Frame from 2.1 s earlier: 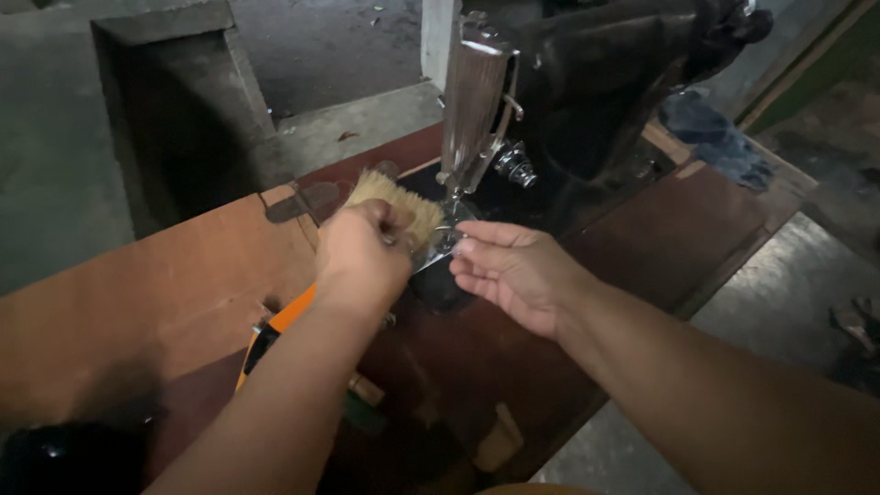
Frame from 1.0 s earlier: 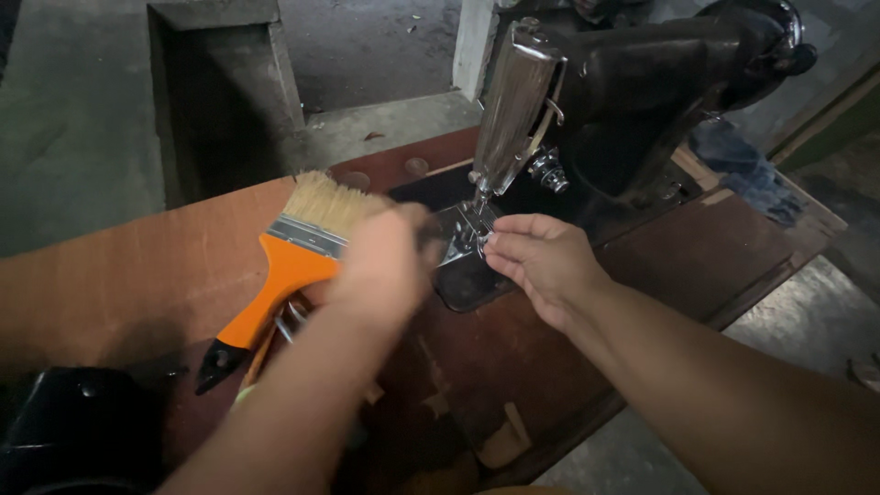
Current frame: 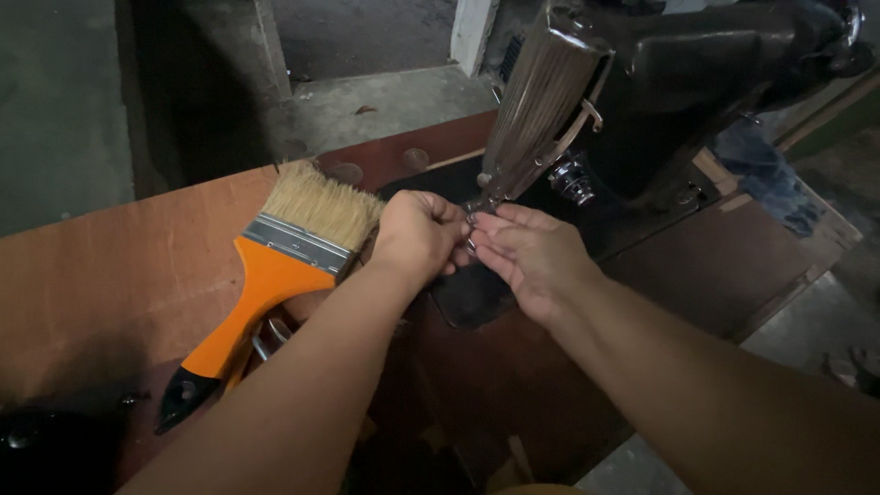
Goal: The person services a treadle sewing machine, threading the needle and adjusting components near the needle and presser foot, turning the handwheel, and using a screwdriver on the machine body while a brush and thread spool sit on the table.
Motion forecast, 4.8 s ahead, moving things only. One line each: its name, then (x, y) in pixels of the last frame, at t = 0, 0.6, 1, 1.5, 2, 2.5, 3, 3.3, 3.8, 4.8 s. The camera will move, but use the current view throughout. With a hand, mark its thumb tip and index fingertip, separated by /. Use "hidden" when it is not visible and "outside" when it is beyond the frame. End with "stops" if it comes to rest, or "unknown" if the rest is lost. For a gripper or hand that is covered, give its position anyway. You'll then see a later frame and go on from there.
left hand: (468, 227)/(471, 227) (464, 217)/(470, 227) (464, 215)/(468, 224) (461, 229)/(466, 223) (461, 225)/(467, 218) (473, 232)/(461, 209) (484, 225)/(466, 211) (483, 223)/(468, 206) (480, 226)/(469, 203) (480, 221)/(466, 189)
right hand: (496, 231)/(496, 211) (485, 236)/(502, 211) (483, 237)/(502, 208) (491, 235)/(494, 224) (481, 241)/(486, 242) (479, 242)/(482, 242) (486, 233)/(482, 234) (484, 237)/(483, 242) (480, 238)/(481, 244) (482, 235)/(481, 235)

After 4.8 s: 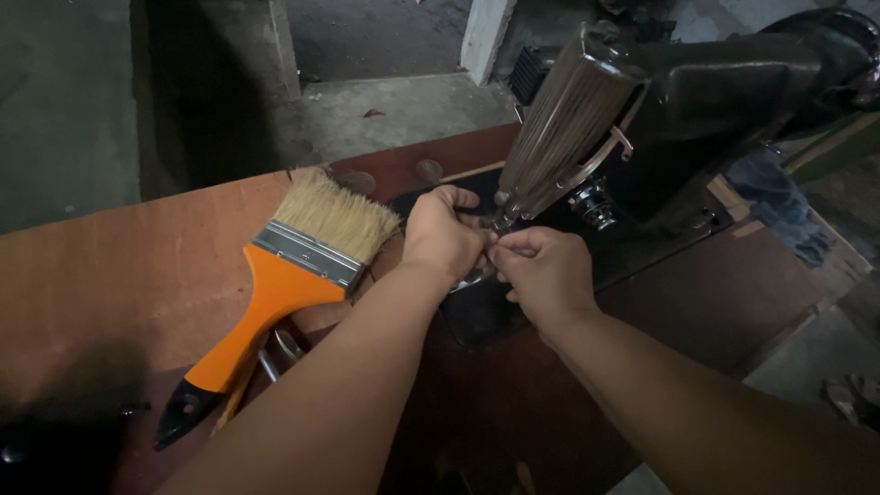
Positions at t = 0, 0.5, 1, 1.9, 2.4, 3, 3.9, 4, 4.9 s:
left hand: (491, 236)/(477, 202) (488, 232)/(475, 200) (486, 226)/(481, 220) (482, 230)/(489, 217) (489, 235)/(483, 221) (493, 227)/(493, 219) (482, 219)/(481, 236) (482, 219)/(480, 233) (474, 226)/(478, 220)
right hand: (493, 251)/(491, 250) (495, 244)/(493, 241) (495, 240)/(499, 237) (499, 249)/(501, 230) (498, 247)/(508, 231) (498, 249)/(511, 235) (497, 249)/(498, 234) stops

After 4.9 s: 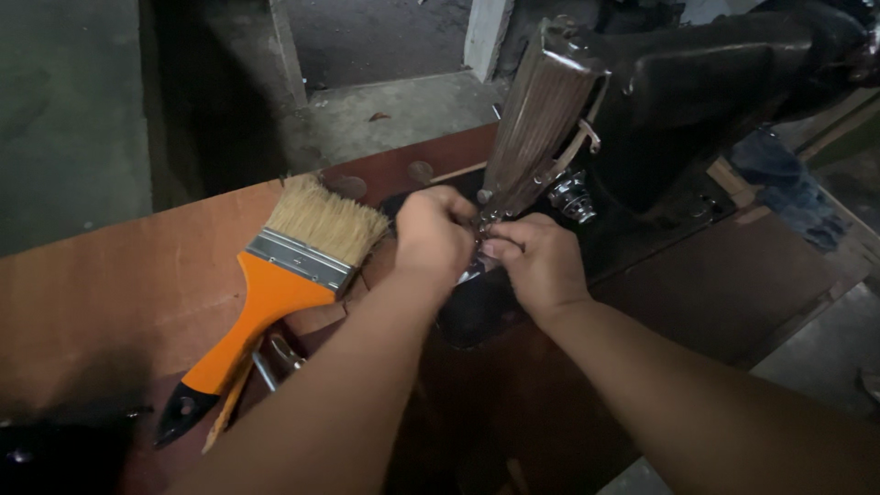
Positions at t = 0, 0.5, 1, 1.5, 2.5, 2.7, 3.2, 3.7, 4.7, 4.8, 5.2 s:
left hand: (469, 224)/(472, 219) (476, 222)/(476, 226) (468, 217)/(464, 235) (464, 208)/(460, 225) (481, 222)/(470, 207) (472, 206)/(461, 214) (477, 221)/(474, 216) (477, 220)/(473, 221) (478, 235)/(471, 221) (482, 221)/(469, 215) (476, 221)/(471, 229)

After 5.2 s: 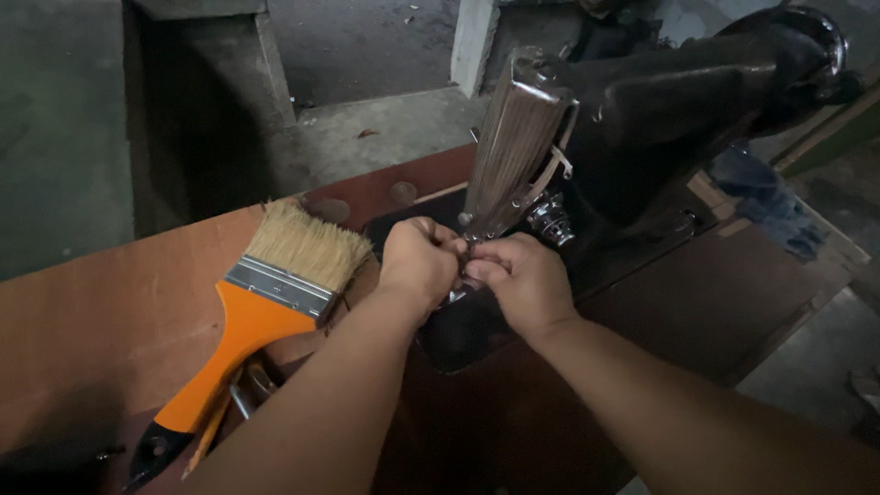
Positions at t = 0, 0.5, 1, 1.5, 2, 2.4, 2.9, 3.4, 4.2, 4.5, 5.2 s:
black and chrome handwheel: (800, 63) (800, 63) (800, 63) (800, 63) (800, 63) (800, 63) (800, 63) (800, 63) (800, 63) (800, 63) (729, 54)
left hand: (461, 240)/(457, 248) (461, 241)/(454, 245) (467, 264)/(454, 240) (464, 241)/(458, 245) (459, 245)/(454, 243) (470, 270)/(454, 243) (463, 263)/(454, 237) (454, 254)/(456, 237) (604, 302)/(624, 277) (731, 213)/(775, 181) (774, 136)/(797, 35)
right hand: (474, 268)/(478, 251) (474, 267)/(474, 251) (480, 268)/(475, 249) (473, 268)/(471, 252) (471, 269)/(470, 253) (474, 268)/(471, 251) (471, 270)/(474, 252) (478, 279)/(480, 251) (603, 244)/(605, 221) (769, 141)/(775, 115) (803, 4)/(752, 39)

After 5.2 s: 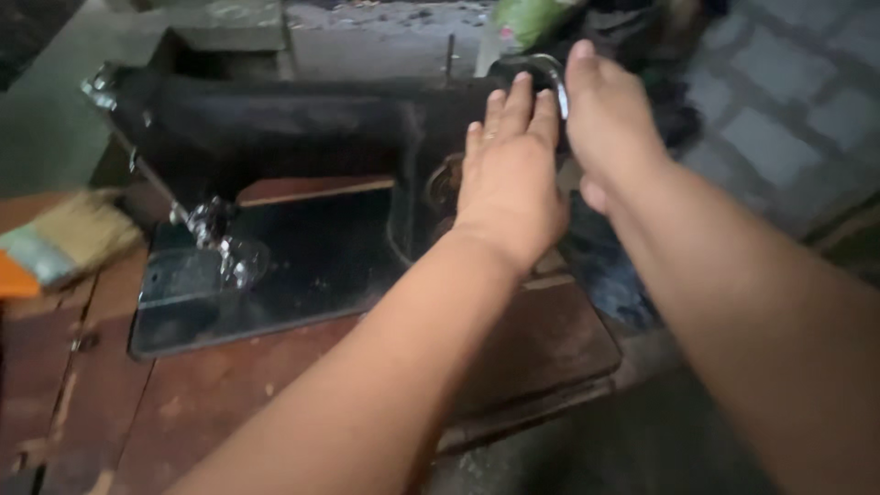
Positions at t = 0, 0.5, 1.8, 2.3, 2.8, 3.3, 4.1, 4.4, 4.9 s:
black and chrome handwheel: (539, 103) (536, 107) (536, 118) (534, 120) (537, 119) (548, 119) (539, 123) (544, 120) (551, 121)
left hand: (546, 184)/(545, 84) (556, 175)/(529, 90) (461, 235)/(464, 124) (462, 235)/(463, 118) (459, 226)/(465, 122) (461, 206)/(467, 120) (459, 219)/(465, 126) (463, 203)/(469, 123) (459, 208)/(470, 127)
right hand: (578, 57)/(558, 89) (568, 119)/(549, 106) (561, 149)/(553, 137) (553, 66)/(539, 87) (560, 172)/(550, 154) (528, 50)/(523, 63) (545, 192)/(547, 204) (575, 141)/(562, 137) (532, 48)/(549, 74)

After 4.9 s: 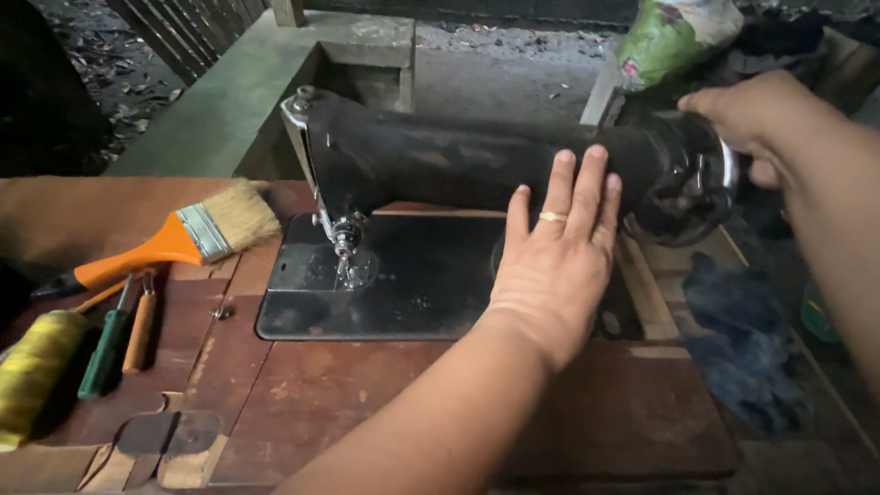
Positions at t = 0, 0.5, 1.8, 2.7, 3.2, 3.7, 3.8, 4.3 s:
small round metal bobbin case: (221, 312) (221, 312) (220, 308) (310, 275) (321, 294) (322, 305) stops
left hand: (578, 257)/(607, 176) (544, 314)/(592, 229) (248, 312)/(237, 303) (326, 288)/(327, 272) (341, 313)/(349, 282) (347, 319)/(339, 302) (347, 319)/(335, 303) (344, 312)/(334, 311)
right hand: (681, 98)/(696, 127) (736, 143)/(716, 166) (438, 302)/(439, 302) (334, 288)/(338, 274) (351, 302)/(352, 281) (357, 309)/(357, 291) (357, 309)/(356, 294) (354, 308)/(351, 301)

